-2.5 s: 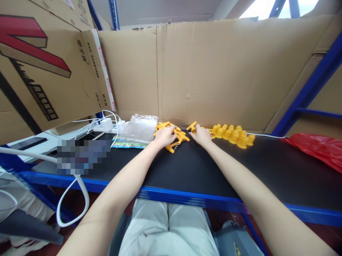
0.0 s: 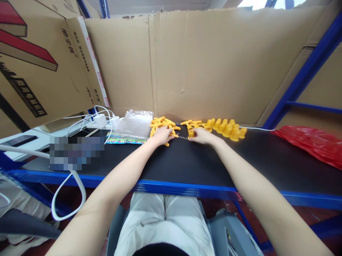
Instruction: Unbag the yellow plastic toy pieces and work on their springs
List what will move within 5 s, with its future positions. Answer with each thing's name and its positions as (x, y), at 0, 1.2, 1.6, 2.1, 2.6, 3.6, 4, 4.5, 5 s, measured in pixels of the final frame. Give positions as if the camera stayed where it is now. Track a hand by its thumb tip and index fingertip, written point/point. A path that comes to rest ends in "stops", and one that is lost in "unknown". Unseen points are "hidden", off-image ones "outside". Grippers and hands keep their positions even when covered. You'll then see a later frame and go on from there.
yellow T-handle with metal spiral: (171, 136) (173, 132) stops
yellow flared plastic sleeve: (192, 134) (194, 133) (190, 131) (187, 131) (186, 131) stops
left hand: (174, 137)/(172, 135) (175, 133)/(172, 132) (176, 133)/(174, 132) (174, 131)/(174, 126) (172, 133)/(171, 128) stops
right hand: (190, 140)/(192, 138) (197, 137)/(194, 134) (190, 135)/(188, 131) (188, 136)/(183, 130) (189, 135)/(188, 129) (188, 127)/(190, 134) (187, 133)/(187, 128) (188, 126)/(190, 134) (187, 130)/(187, 129)

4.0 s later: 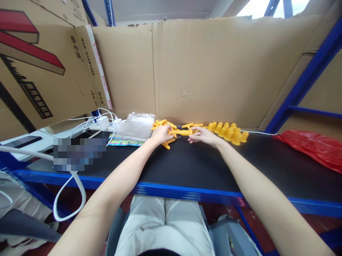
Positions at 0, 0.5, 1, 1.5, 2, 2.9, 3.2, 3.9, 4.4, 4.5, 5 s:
yellow T-handle with metal spiral: (174, 132) (174, 132) (174, 132) (174, 132) (183, 119) (186, 125) stops
yellow flared plastic sleeve: (186, 132) (187, 133) (186, 133) (186, 133) (197, 122) (187, 131) stops
yellow flared plastic sleeve: hidden hidden hidden hidden hidden hidden hidden (235, 140) (225, 143) (214, 142) (197, 137)
left hand: (174, 136)/(171, 131) (174, 136)/(172, 131) (174, 135)/(171, 130) (174, 136)/(172, 131) (174, 131)/(173, 119) (173, 134)/(173, 132) (172, 134)/(173, 134) (171, 139)/(168, 141) (169, 145)/(168, 143) (168, 146)/(168, 144) (170, 142)/(171, 142)
right hand: (188, 136)/(188, 131) (189, 129)/(191, 138) (189, 134)/(188, 132) (189, 132)/(190, 136) (197, 124)/(199, 122) (187, 131)/(185, 129) (187, 133)/(185, 129) (232, 134)/(239, 130) (214, 133)/(220, 131) (208, 139)/(213, 137) (195, 143)/(195, 138)

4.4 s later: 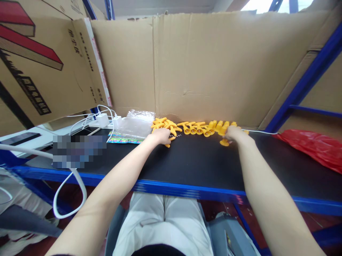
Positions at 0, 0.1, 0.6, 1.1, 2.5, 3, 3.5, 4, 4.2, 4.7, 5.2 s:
yellow T-handle with metal spiral: (169, 142) (169, 142) (172, 139) (176, 134) (175, 132) stops
yellow flared plastic sleeve: (225, 142) (214, 141) (197, 135) (197, 135) (190, 134) (190, 131) (189, 131) stops
left hand: (168, 143)/(168, 141) (168, 144)/(168, 142) (170, 140)/(171, 140) (173, 136)/(173, 135) (173, 135)/(173, 130) stops
right hand: (214, 132)/(220, 130) (208, 137)/(213, 136) (195, 141)/(195, 136) (198, 139)/(194, 135) (192, 127)/(191, 133) (194, 125)/(194, 136) (192, 131)/(192, 131) (193, 126)/(190, 135) (192, 136)/(191, 127) stops

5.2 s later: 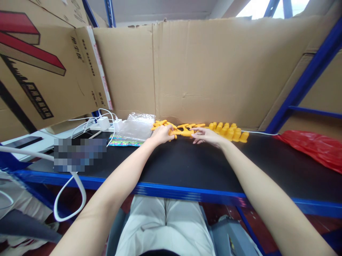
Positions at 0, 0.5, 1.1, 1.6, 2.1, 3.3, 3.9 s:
yellow T-handle with metal spiral: (175, 132) (178, 124) (177, 121) (180, 126) stops
yellow flared plastic sleeve: (188, 133) (193, 126) (185, 127) (183, 130) stops
left hand: (174, 136)/(172, 132) (174, 132)/(173, 121) (168, 137)/(172, 134) (166, 136)/(170, 134) (164, 134)/(166, 135) (181, 134)/(180, 131) (184, 147)/(181, 144)
right hand: (191, 136)/(189, 131) (194, 130)/(196, 125) (184, 128)/(181, 126) (184, 132)/(181, 129) (184, 134)/(182, 127) (223, 124)/(224, 120) (227, 134)/(230, 130)

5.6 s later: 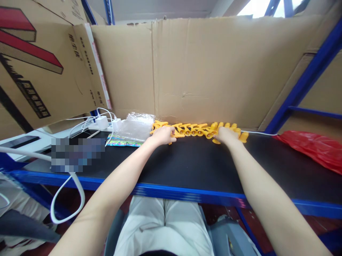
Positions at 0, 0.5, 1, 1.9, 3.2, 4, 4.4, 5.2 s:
yellow flared plastic sleeve: (216, 140) (194, 138) (192, 135) (187, 133) stops
right hand: (214, 135)/(219, 131) (190, 142)/(195, 138) (192, 139)/(190, 135) (190, 133)/(190, 130) (191, 131)/(190, 135) (190, 135)/(189, 130) (189, 132)/(190, 136) (190, 128)/(191, 138)

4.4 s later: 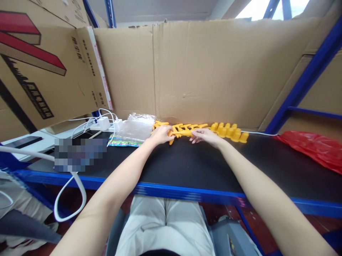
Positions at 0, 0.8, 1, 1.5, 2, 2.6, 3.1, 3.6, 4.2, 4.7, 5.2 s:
yellow T-handle with metal spiral: (174, 133) (175, 133) (175, 133) (175, 134) (202, 118) (204, 126) (204, 126) (204, 126) (204, 126) hidden hidden
yellow flared plastic sleeve: (187, 133) (187, 133) (187, 133) (187, 134) (213, 122) (208, 134) (207, 134) (207, 134) (207, 134) hidden hidden
yellow T-handle with metal spiral: hidden hidden hidden hidden hidden hidden (171, 139) (170, 139) (169, 123) stops
yellow flared plastic sleeve: hidden hidden hidden (244, 137) (244, 137) (244, 137) (244, 137) (240, 140) (235, 143) (206, 139) (199, 138)
left hand: (174, 136)/(172, 133) (174, 136)/(173, 133) (174, 136)/(173, 133) (174, 137)/(172, 133) (173, 135)/(174, 126) (172, 136)/(173, 130) (165, 137)/(172, 135) (167, 140)/(169, 140) (169, 125)/(167, 126) (175, 122)/(172, 124) (172, 121)/(167, 118)
right hand: (190, 132)/(191, 136) (190, 129)/(192, 138) (190, 128)/(190, 139) (189, 132)/(188, 134) (209, 125)/(211, 119) (211, 135)/(209, 127) (229, 130)/(228, 119) (233, 136)/(232, 135) (234, 135)/(235, 131) (205, 132)/(204, 130) (194, 141)/(198, 139)

